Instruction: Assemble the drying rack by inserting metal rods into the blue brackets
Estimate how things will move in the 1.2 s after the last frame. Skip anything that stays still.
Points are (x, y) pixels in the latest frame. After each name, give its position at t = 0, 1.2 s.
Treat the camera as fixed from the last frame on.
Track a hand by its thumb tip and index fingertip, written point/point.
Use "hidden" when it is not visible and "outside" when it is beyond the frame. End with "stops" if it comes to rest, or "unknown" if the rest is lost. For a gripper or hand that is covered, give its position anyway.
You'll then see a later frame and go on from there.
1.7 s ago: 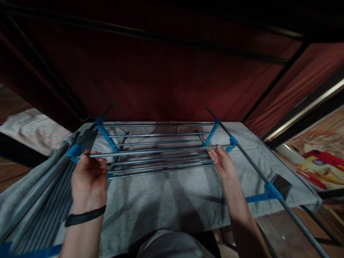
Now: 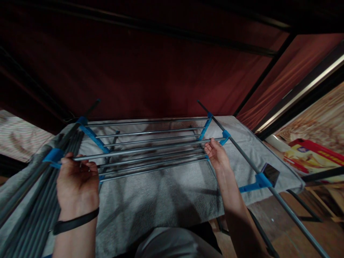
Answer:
silver metal rod: (150, 148) (164, 150)
left hand: (66, 158)/(73, 157) (73, 161)/(72, 161)

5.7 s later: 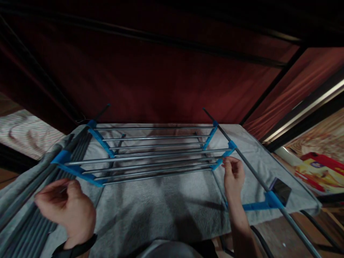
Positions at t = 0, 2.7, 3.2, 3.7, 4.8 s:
silver metal rod: (153, 156) hidden hidden (145, 164) (147, 161)
right hand: (227, 161)/(226, 161) (231, 151)/(225, 149) (224, 166)/(226, 161) (197, 170)/(193, 164) (219, 171)/(217, 164)

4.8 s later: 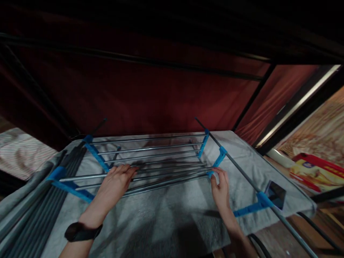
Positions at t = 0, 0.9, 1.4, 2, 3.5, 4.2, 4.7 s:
silver metal rod: (142, 173) (146, 165) (146, 165) (146, 166) (145, 168) stops
left hand: (134, 173)/(138, 171) (131, 171)/(134, 167) (131, 171)/(135, 168) (131, 172)/(135, 166) (90, 208)/(93, 201) (161, 181)/(165, 171) (158, 178)/(165, 173)
right hand: (213, 177)/(211, 171) (218, 159)/(217, 158) stops

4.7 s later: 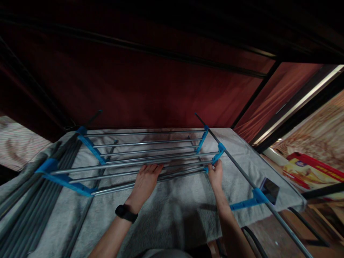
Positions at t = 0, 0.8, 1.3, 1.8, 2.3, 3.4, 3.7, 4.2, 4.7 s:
left hand: (156, 172)/(163, 167) (157, 170)/(163, 166) (159, 170)/(163, 166) (159, 167)/(163, 161) (164, 160)/(166, 157) (164, 160)/(168, 157) (165, 159)/(168, 157) (163, 160)/(168, 158) (168, 163)/(169, 161)
right hand: (210, 164)/(212, 160) (213, 160)/(212, 162) (213, 160)/(211, 161) (215, 161)/(218, 155) (216, 156)/(215, 154) (217, 156)/(217, 153) (217, 156)/(217, 153) (217, 156)/(217, 152) (217, 159)/(219, 155)

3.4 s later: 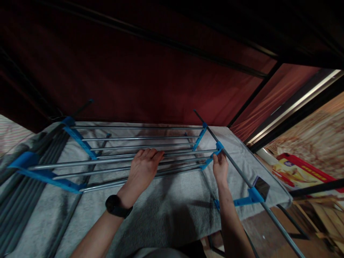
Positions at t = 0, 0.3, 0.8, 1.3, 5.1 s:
silver metal rod: (137, 158) (136, 158) (136, 158) (133, 159) (149, 162)
left hand: (160, 157)/(164, 154) (161, 156)/(164, 154) (159, 157)/(164, 155) (164, 160)/(165, 158) (48, 171)/(51, 165)

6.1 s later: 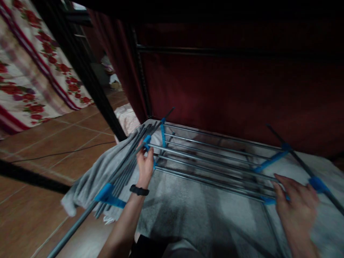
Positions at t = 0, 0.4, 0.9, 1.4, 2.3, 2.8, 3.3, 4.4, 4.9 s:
silver metal rod: (211, 163) (199, 156) (201, 154) (198, 155) (198, 155) (198, 155) (198, 155) (208, 161) (207, 161)
left hand: (151, 148)/(148, 144) (178, 166)/(184, 160) (191, 157)/(198, 151) (190, 157)/(196, 152) (190, 157)/(195, 151) (190, 157)/(195, 152) (191, 157)/(196, 152) (187, 159)/(195, 153) (181, 157)/(186, 152)
right hand: (273, 186)/(273, 177) (273, 178)/(268, 169) (282, 185)/(282, 176) (300, 186)/(305, 184) (297, 183)/(305, 185) (299, 183)/(308, 186) (299, 183)/(308, 186) unknown

